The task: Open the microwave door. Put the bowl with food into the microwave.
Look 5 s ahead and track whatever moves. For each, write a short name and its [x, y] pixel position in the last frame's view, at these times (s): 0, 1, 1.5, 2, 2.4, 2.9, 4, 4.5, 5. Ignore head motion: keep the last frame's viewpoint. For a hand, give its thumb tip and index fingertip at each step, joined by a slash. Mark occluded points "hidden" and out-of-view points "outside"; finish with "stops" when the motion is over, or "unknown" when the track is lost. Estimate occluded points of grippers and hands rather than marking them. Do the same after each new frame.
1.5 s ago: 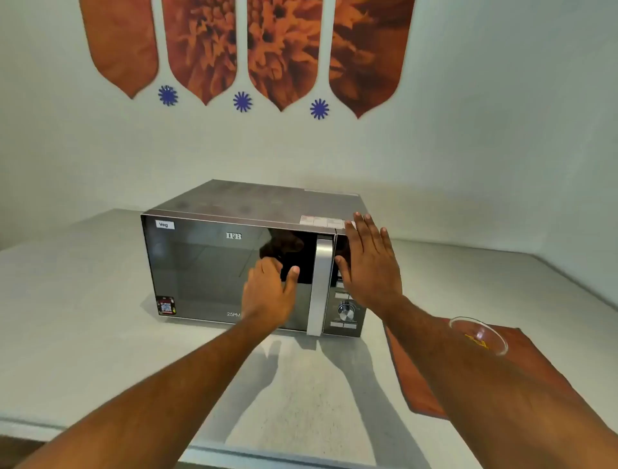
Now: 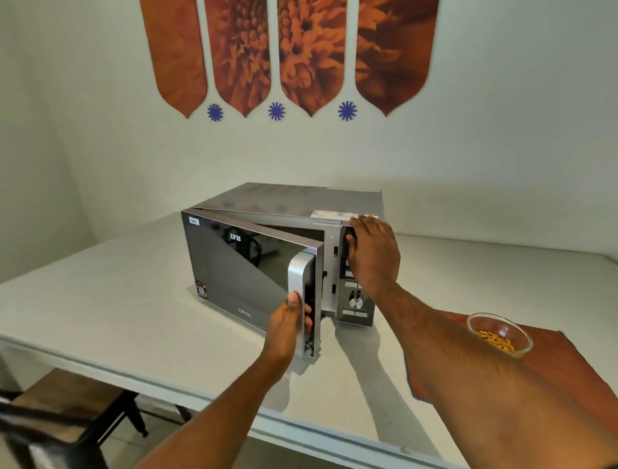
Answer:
microwave door with silver handle: [246, 278] [198, 313] [149, 297] [112, 303] [109, 312] [124, 297] stops
left hand: [292, 296]/[310, 311] [242, 288]/[213, 269] [191, 298]/[145, 269] [153, 292]/[70, 250] [153, 292]/[73, 252] [275, 268]/[226, 232] [480, 309]/[478, 301] [473, 316]/[487, 315] [465, 307]/[486, 313]
right hand: [349, 238]/[357, 219] [344, 251]/[357, 219] [347, 253]/[357, 219] [346, 254]/[359, 223] [343, 252]/[355, 218] [390, 257]/[412, 227] [522, 315]/[516, 309] [516, 323]/[500, 316] [511, 320]/[496, 310]

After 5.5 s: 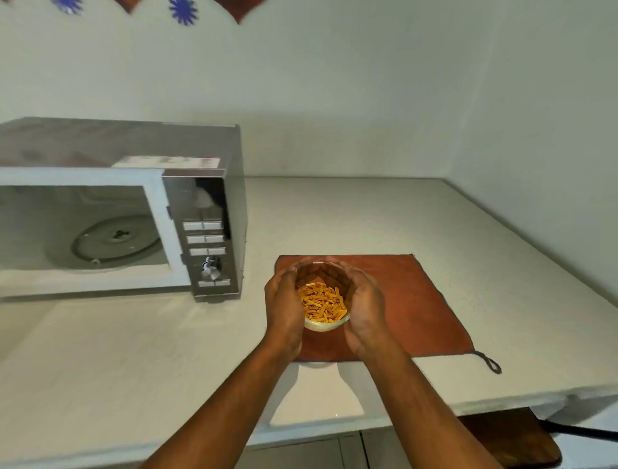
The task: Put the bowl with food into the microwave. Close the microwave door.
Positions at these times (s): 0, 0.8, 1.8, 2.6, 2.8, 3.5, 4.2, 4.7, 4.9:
glass bowl with yellow snacks: [322, 298] [132, 331] [80, 240] [104, 223] [106, 222] [116, 224] stops
left hand: [294, 272]/[311, 264] [77, 307]/[109, 287] [35, 237]/[49, 241] [68, 218]/[89, 223] [71, 216]/[89, 219] [79, 222]/[98, 225] [71, 228]/[72, 221] outside outside
right hand: [343, 269]/[326, 261] [153, 286]/[125, 284] [103, 219]/[87, 209] [113, 202]/[121, 201] [115, 202]/[116, 199] [124, 207]/[127, 203] [110, 230]/[119, 214] [67, 220]/[71, 204] [105, 210]/[107, 176]

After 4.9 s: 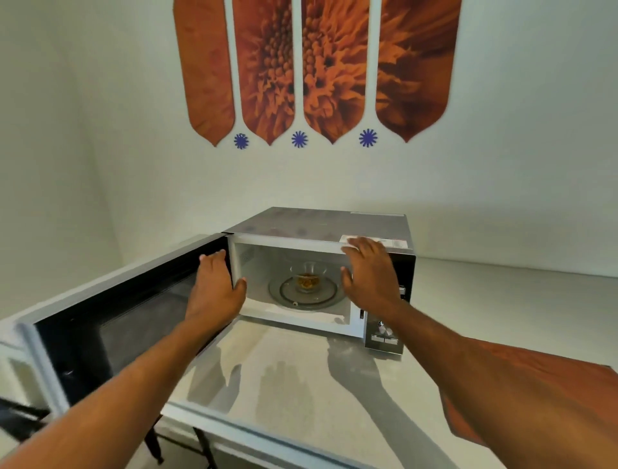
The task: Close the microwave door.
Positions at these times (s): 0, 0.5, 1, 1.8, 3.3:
microwave door with silver handle: [140, 324] [159, 323] [165, 326] [248, 326] [283, 289]
left hand: [243, 280]/[220, 253] [141, 303]/[97, 277] [119, 317]/[90, 318] [258, 288]/[260, 301] [355, 253]/[357, 268]
right hand: [341, 268]/[343, 247] [362, 283]/[367, 245] [379, 282]/[387, 245] [378, 281]/[385, 245] [378, 266]/[384, 243]

